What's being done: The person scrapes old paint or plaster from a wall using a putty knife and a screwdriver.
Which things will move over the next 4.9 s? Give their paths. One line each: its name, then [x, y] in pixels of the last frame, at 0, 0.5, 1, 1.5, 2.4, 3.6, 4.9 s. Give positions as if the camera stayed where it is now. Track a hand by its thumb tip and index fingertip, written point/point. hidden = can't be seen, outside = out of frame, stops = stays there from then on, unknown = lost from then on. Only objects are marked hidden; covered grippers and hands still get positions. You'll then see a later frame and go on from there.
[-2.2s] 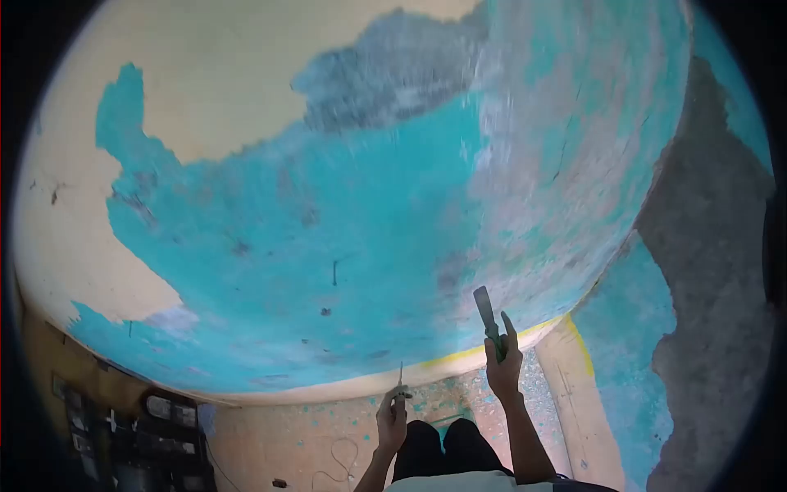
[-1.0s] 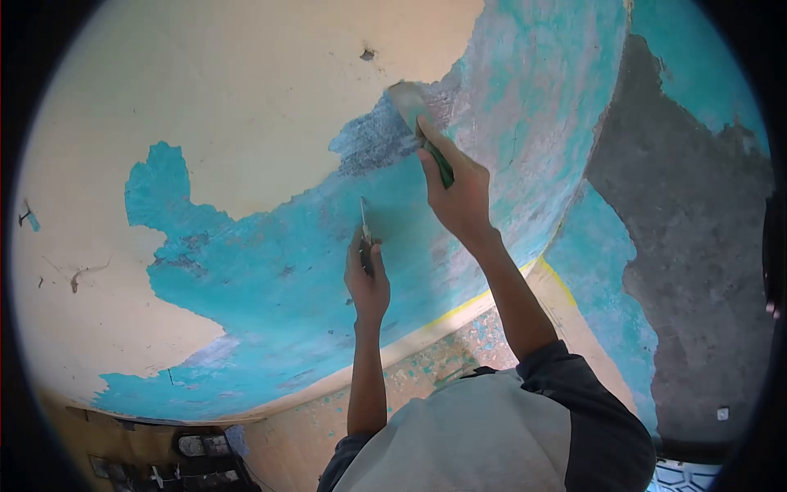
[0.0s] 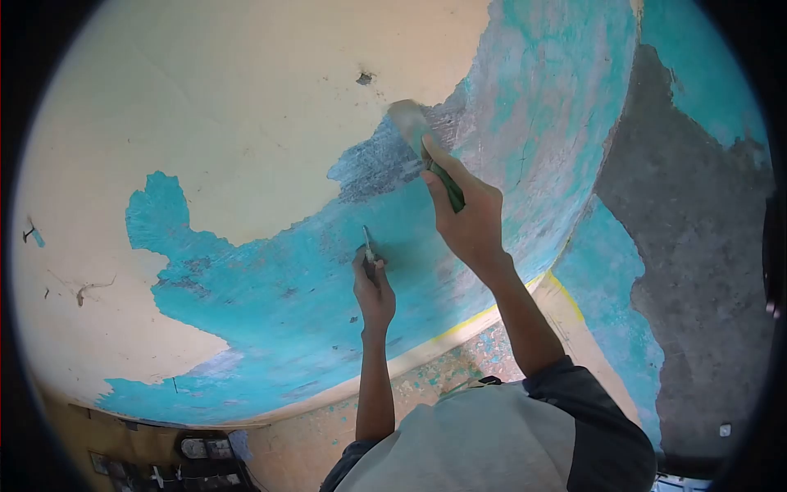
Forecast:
green-handled putty knife: [427, 154] [427, 169] [431, 166] [434, 154] [435, 180] [446, 167] [438, 184]
thin metal screwdriver: [369, 248] [372, 244] [374, 252] [357, 254] [368, 250] [394, 247] [397, 260]
left hand: [377, 263]/[366, 246] [382, 258]/[368, 245] [384, 258]/[373, 248] [363, 253]/[363, 252] [373, 253]/[371, 252] [397, 258]/[390, 269] [405, 270]/[396, 286]
right hand: [430, 177]/[429, 141] [429, 192]/[430, 161] [430, 187]/[436, 153] [435, 178]/[437, 142] [437, 205]/[439, 171] [443, 187]/[447, 156] [433, 203]/[438, 173]

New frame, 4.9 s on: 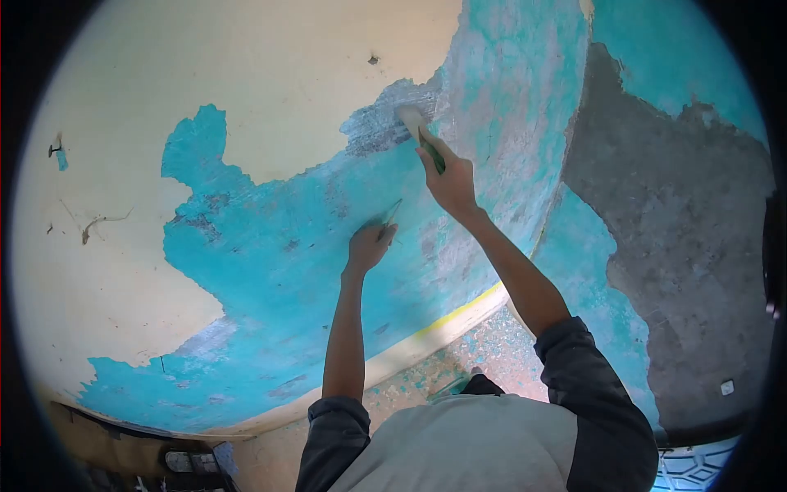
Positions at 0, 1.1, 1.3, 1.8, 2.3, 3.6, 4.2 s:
green-handled putty knife: [423, 137] [412, 102] [411, 114] [423, 115] [421, 138] [439, 110] [429, 129]
right hand: [420, 150]/[423, 129] [408, 118]/[414, 99] [406, 132]/[412, 111] [421, 126]/[427, 110] [419, 146]/[424, 129] [438, 123]/[442, 106] [426, 142]/[430, 124]

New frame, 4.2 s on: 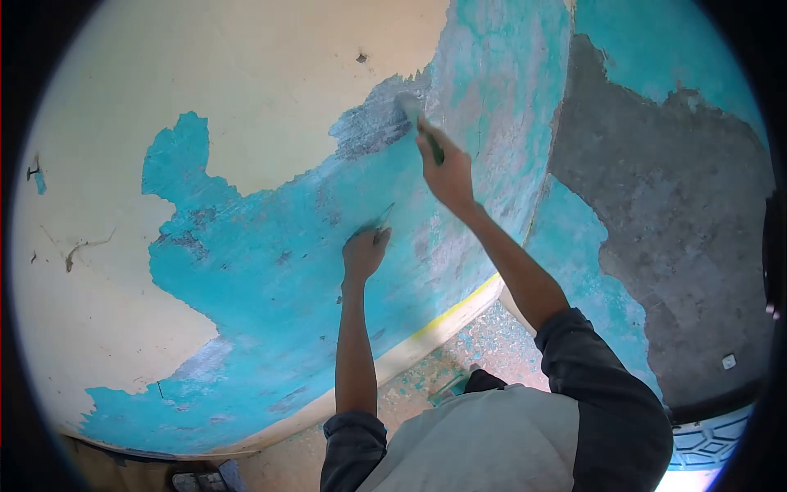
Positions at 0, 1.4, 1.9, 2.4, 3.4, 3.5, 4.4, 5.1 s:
green-handled putty knife: [422, 128] [425, 123] [417, 131] [422, 114] [408, 108] [419, 81] [411, 111] [418, 98]
right hand: [419, 141]/[423, 122] [423, 135]/[426, 114] [419, 141]/[418, 120] [422, 125]/[421, 106] [406, 119]/[408, 97] [413, 100]/[415, 84] [410, 126]/[411, 107] [416, 108]/[419, 91]

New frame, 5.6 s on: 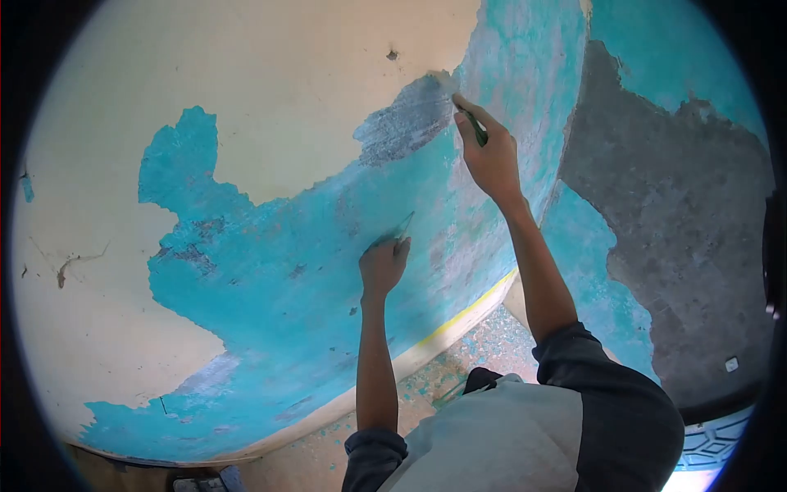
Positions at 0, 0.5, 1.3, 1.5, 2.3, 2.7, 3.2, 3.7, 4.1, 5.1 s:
green-handled putty knife: [461, 107] [442, 118] [441, 128] [446, 110] [444, 120] [454, 123] [450, 116] [451, 120] [459, 100] [460, 115]
right hand: [457, 121]/[453, 105] [440, 130]/[441, 109] [441, 143]/[439, 119] [448, 129]/[445, 108] [447, 128]/[447, 104] [455, 132]/[450, 108] [446, 137]/[441, 111] [453, 132]/[448, 109] [457, 113]/[452, 91] [461, 132]/[459, 106]

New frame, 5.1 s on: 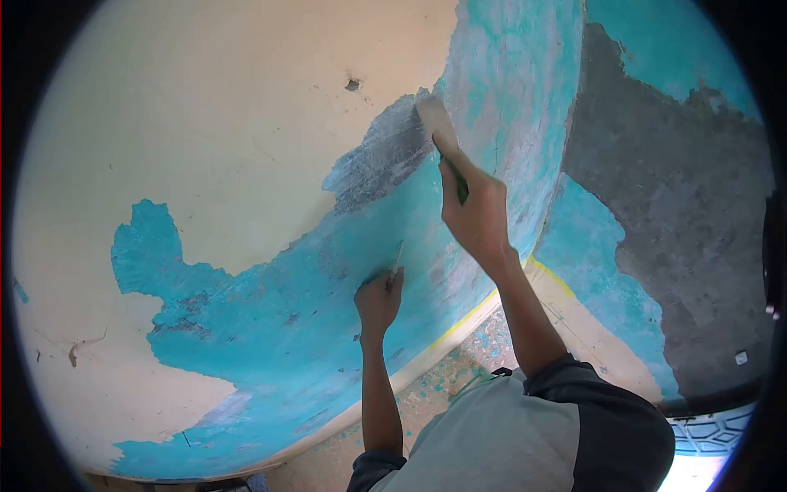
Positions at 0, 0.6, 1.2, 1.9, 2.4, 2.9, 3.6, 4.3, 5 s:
green-handled putty knife: [444, 146] [444, 140] [454, 140] [457, 132] [449, 141] [455, 140] [464, 132] [478, 87] [476, 89]
right hand: [447, 166]/[441, 136] [443, 160]/[438, 131] [452, 154]/[449, 126] [457, 152]/[452, 126] [449, 155]/[444, 124] [455, 156]/[451, 126] [463, 149]/[461, 117] [475, 99]/[471, 71] [475, 104]/[469, 72]

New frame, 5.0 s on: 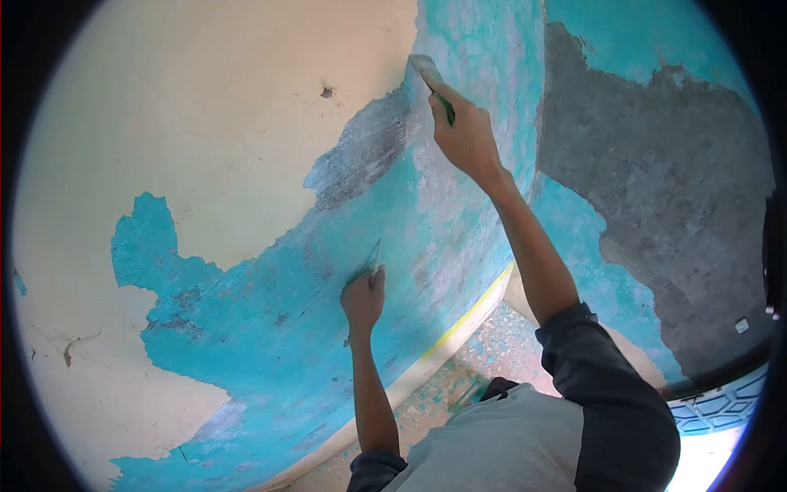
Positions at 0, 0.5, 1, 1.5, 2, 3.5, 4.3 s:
green-handled putty knife: [435, 89] [437, 107] [436, 92] [439, 40] [442, 35] [441, 41] [445, 68]
right hand: [435, 101]/[428, 74] [437, 120]/[431, 91] [436, 103]/[431, 78] [441, 56]/[435, 29] [444, 50]/[434, 22] [442, 56]/[436, 36] [446, 82]/[440, 62]

